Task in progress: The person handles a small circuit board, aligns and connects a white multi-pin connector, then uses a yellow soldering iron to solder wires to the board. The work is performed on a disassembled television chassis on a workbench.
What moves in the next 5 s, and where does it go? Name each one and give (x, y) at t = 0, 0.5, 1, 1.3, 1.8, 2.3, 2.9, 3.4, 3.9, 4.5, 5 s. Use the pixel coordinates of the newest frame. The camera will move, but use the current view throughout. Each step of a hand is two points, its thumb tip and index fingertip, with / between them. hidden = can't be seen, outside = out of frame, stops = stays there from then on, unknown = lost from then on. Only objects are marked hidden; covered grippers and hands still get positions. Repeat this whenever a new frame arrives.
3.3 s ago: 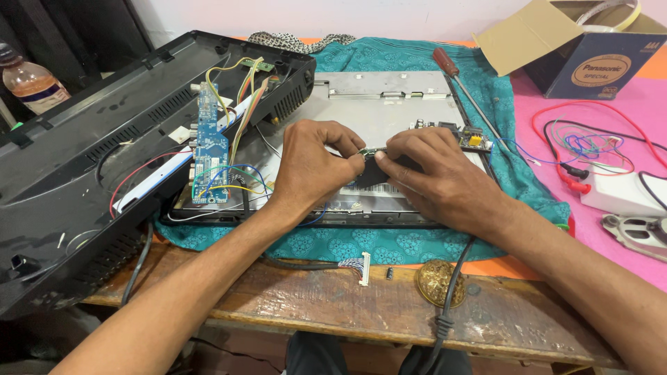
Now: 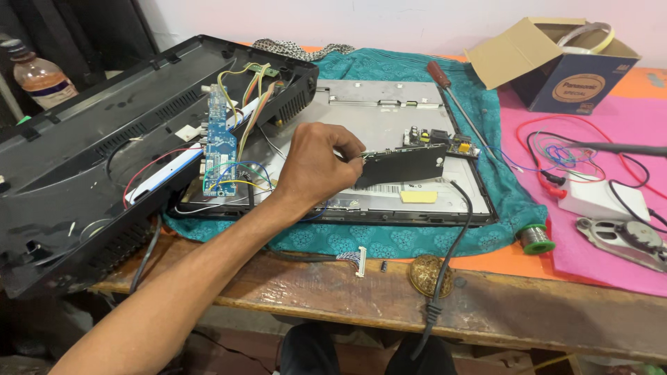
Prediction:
yellow soldering iron: hidden (524, 109) (508, 119) (494, 125) (488, 124) (480, 120) (474, 120) (472, 122) (506, 109) (464, 101) (421, 110)

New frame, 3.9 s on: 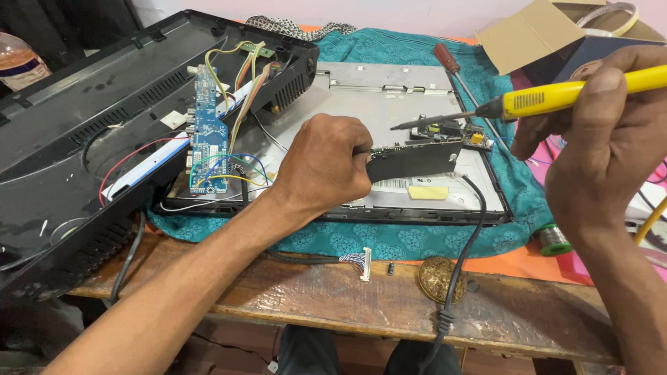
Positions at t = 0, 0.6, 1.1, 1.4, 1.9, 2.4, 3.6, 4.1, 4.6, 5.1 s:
small black-backed circuit board: (412, 160) (412, 159) (407, 161) (398, 163) (396, 164) (397, 166) (399, 168) stops
yellow soldering iron: (540, 100) (492, 89) (438, 99) (418, 112) (414, 120) (416, 118) (415, 122) (418, 122) stops
left hand: (360, 156)/(364, 154) (361, 155)/(367, 151) (362, 151)/(369, 148) (362, 152)/(369, 148) (364, 147)/(363, 142) (361, 153)/(363, 148) (365, 143)/(370, 137) (366, 150)/(372, 147) (364, 143)/(379, 139) (366, 148)/(372, 140)
right hand: (609, 80)/(581, 93) (507, 109)/(515, 93) (423, 146)/(442, 128) (408, 161)/(429, 141) (408, 177)/(422, 151) (412, 177)/(422, 153) (407, 180)/(423, 156) (407, 181)/(426, 156) stops

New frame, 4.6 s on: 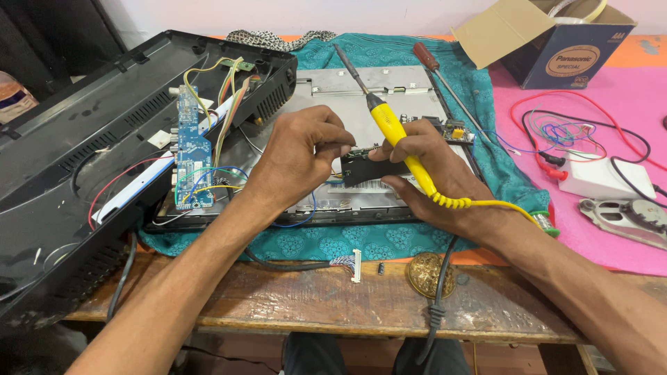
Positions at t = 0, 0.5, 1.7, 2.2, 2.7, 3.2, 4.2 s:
small black-backed circuit board: (375, 168) (376, 167) (381, 164) (385, 159) stops
yellow soldering iron: (389, 122) (390, 121) (424, 112) (516, 129) (488, 131) stops
right hand: (384, 180)/(396, 154) (383, 180)/(398, 155) (413, 151)/(435, 128) (613, 119)/(552, 130) (559, 114)/(527, 125) (555, 116)/(525, 125) (552, 115)/(522, 127)

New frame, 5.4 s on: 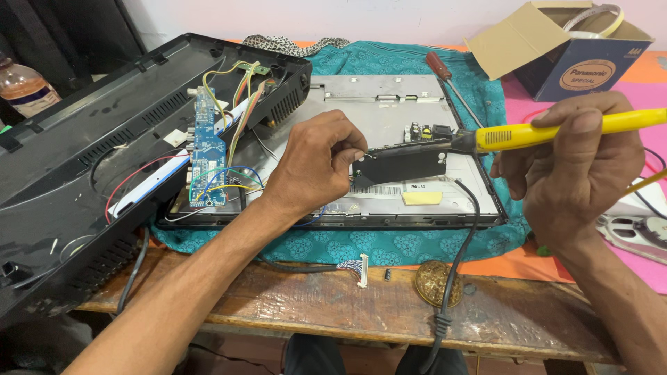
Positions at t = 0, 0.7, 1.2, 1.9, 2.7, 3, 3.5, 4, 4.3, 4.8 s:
yellow soldering iron: (509, 136) (510, 141) (488, 156) (468, 161) (462, 162) (462, 160) (468, 158) (470, 158) (466, 159) (463, 160)
left hand: (356, 154)/(358, 152) (354, 176)/(358, 172) (350, 196)/(360, 190) (349, 199)/(355, 193) (347, 198)/(355, 192) (349, 197)/(356, 193) (348, 197)/(356, 192) (347, 188)/(354, 188) stops
right hand: (587, 117)/(549, 133) (587, 113)/(549, 136) (553, 122)/(523, 145) (518, 131)/(496, 147) (509, 133)/(490, 147) (509, 131)/(489, 151) (518, 126)/(496, 147) (519, 127)/(498, 146) (514, 131)/(496, 147) (512, 129)/(492, 145)

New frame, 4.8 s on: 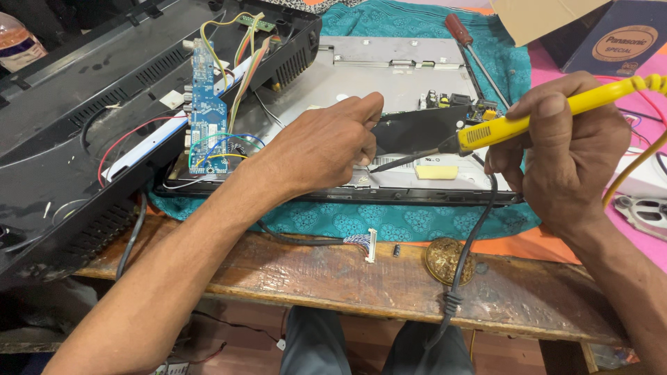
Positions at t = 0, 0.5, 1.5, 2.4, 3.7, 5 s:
yellow soldering iron: (489, 132) (486, 134) (618, 123) (636, 244) (509, 162) (499, 159)
right hand: (551, 97)/(522, 117) (546, 100)/(519, 120) outside/(656, 122) outside (585, 142)/(548, 158) (567, 138)/(537, 153)

